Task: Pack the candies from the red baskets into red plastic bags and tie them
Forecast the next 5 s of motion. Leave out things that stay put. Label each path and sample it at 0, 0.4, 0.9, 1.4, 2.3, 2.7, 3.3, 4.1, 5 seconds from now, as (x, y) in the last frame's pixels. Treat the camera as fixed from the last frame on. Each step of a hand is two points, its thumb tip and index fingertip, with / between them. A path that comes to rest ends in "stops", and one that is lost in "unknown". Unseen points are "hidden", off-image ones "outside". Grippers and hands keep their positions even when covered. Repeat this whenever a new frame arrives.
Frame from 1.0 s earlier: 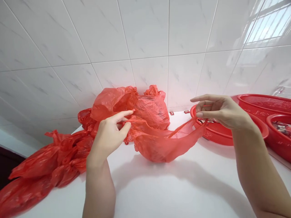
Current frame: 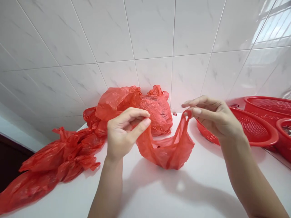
red plastic bag with candies: (167, 151) (169, 154) (166, 153) (166, 148) (167, 149) (166, 152) (168, 147) (168, 148) (172, 142)
left hand: (150, 120)/(151, 117) (170, 128)/(167, 117) (163, 120)/(159, 112) (162, 123)/(158, 111) (166, 122)/(163, 133) (165, 124)/(169, 121) (166, 123)/(163, 130) (166, 127)/(166, 129) (166, 127)/(165, 127)
right hand: (190, 111)/(189, 107) (173, 128)/(165, 119) (164, 141)/(165, 129) (169, 130)/(175, 126) (169, 129)/(168, 132) (168, 139)/(167, 141) (174, 130)/(172, 128) (171, 131)/(174, 135) (179, 121)/(181, 122)

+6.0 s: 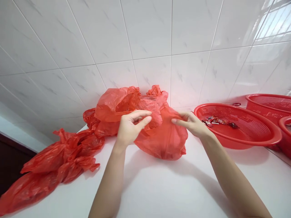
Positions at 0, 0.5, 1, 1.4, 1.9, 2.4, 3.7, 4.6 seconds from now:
red plastic bag with candies: (164, 138) (160, 134) (171, 134) (164, 142) (168, 160) (165, 156) (160, 144) (143, 148)
left hand: (152, 118)/(151, 115) (134, 119)/(129, 103) (151, 131)/(152, 124) (152, 122)/(154, 124) (162, 123)/(157, 121) (164, 124)/(159, 145) (152, 128)/(150, 125) (117, 113)/(114, 112)
right hand: (173, 117)/(169, 118) (182, 108)/(175, 115) (180, 109)/(180, 115) (171, 113)/(169, 119) (165, 142)/(172, 140) (168, 138)/(166, 134) (187, 153)/(193, 163) (166, 151)/(155, 128)

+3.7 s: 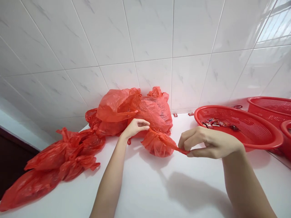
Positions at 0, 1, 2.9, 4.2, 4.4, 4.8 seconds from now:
red plastic bag with candies: (159, 144) (142, 147) outside stops
red plastic bag: hidden hidden hidden (145, 85) (142, 81) (134, 70)
left hand: (152, 128)/(150, 126) (118, 113)/(115, 111) unknown
right hand: (186, 153)/(191, 163) (165, 151)/(155, 129) unknown

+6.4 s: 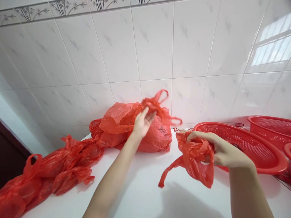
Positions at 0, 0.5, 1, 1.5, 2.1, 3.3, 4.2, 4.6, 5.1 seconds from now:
red plastic bag: (198, 159) (183, 143) (169, 139) (164, 137) (178, 156) (173, 132) (164, 143) (167, 160) (161, 162)
crumpled red plastic bag: (157, 109) (150, 105) stops
left hand: (150, 107)/(149, 108) (174, 152)/(169, 124) (160, 147)/(159, 127) (138, 135)/(142, 128) (155, 144)/(167, 145) (151, 147)/(163, 132) (138, 150)/(146, 136) unknown
right hand: (197, 157)/(190, 150) (192, 145)/(175, 129) (196, 146)/(175, 127) (206, 139)/(195, 133) (192, 157)/(178, 128) (182, 137)/(179, 122) (190, 139)/(190, 116) (174, 148)/(165, 138) (184, 172)/(172, 165)

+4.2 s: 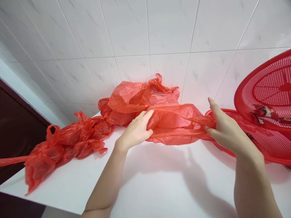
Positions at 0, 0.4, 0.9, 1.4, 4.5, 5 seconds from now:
red plastic bag: (175, 125) (178, 142) (168, 142) (172, 147) (169, 154) (169, 154)
right hand: (205, 123)/(207, 98) (187, 131)/(177, 120) (190, 153)/(178, 146) (193, 154)/(179, 144) unknown

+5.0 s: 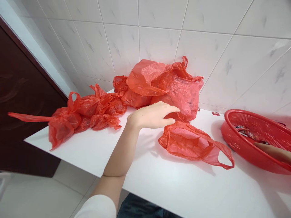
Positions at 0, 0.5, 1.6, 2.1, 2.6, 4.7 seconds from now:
red plastic bag: (190, 143) (190, 143) (181, 148) (186, 144) (187, 144) (199, 137)
handful of red wrapped candies: hidden (263, 136) (191, 149) hidden hidden (188, 137)
left hand: (173, 119)/(180, 112) (174, 120)/(181, 112) (182, 127)/(187, 121) (184, 127)/(186, 124) (182, 128)/(186, 122) (178, 128)/(182, 121)

